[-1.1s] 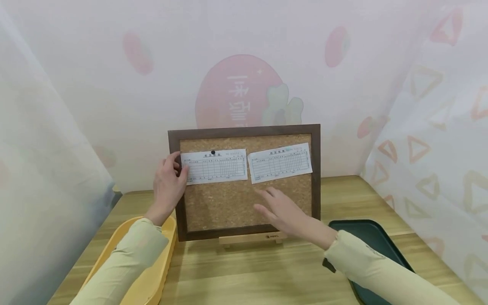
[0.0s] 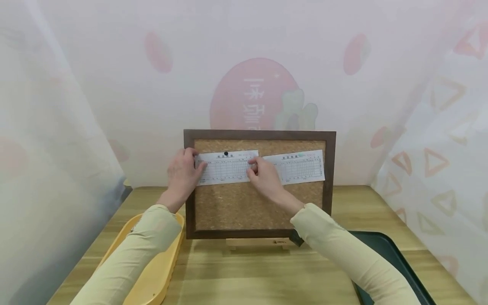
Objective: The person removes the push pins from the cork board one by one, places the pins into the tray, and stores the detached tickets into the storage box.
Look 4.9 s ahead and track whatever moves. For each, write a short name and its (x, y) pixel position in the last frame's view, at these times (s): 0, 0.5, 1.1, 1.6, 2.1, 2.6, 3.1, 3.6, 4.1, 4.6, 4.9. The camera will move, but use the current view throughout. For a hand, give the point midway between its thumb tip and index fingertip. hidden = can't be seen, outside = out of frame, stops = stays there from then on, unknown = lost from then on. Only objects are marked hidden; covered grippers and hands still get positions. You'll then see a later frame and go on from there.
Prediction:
left hand: (194, 159) (195, 160) (195, 168) (193, 187) (194, 182) stops
right hand: (239, 166) (220, 155) (217, 154) (217, 154) (217, 154) stops

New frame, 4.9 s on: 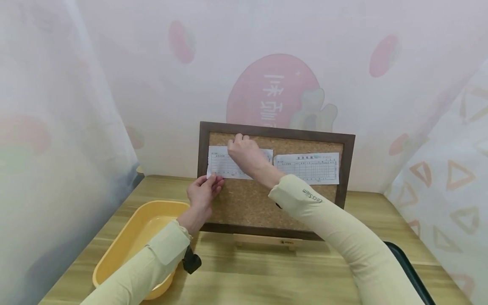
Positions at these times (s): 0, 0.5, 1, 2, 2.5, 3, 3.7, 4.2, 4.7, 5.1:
right hand: (229, 146) (227, 146) (227, 146) (226, 145) (227, 145) (227, 146) (228, 147) (227, 147) (227, 147) (242, 155)

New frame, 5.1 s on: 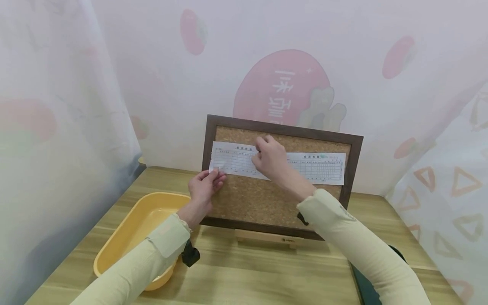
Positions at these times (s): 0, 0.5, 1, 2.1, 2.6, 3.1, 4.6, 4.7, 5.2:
white paper ticket: (243, 161) (241, 163) (211, 175) hidden hidden (148, 220) (172, 230) stops
left hand: (210, 168) (206, 172) (177, 186) unknown
right hand: (249, 151) (282, 175) (318, 201) (361, 255) (361, 261) (360, 259) (344, 203) (343, 201) unknown

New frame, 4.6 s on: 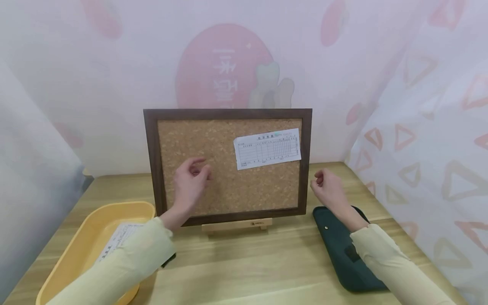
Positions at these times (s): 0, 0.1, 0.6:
left hand: (199, 163) (209, 156) unknown

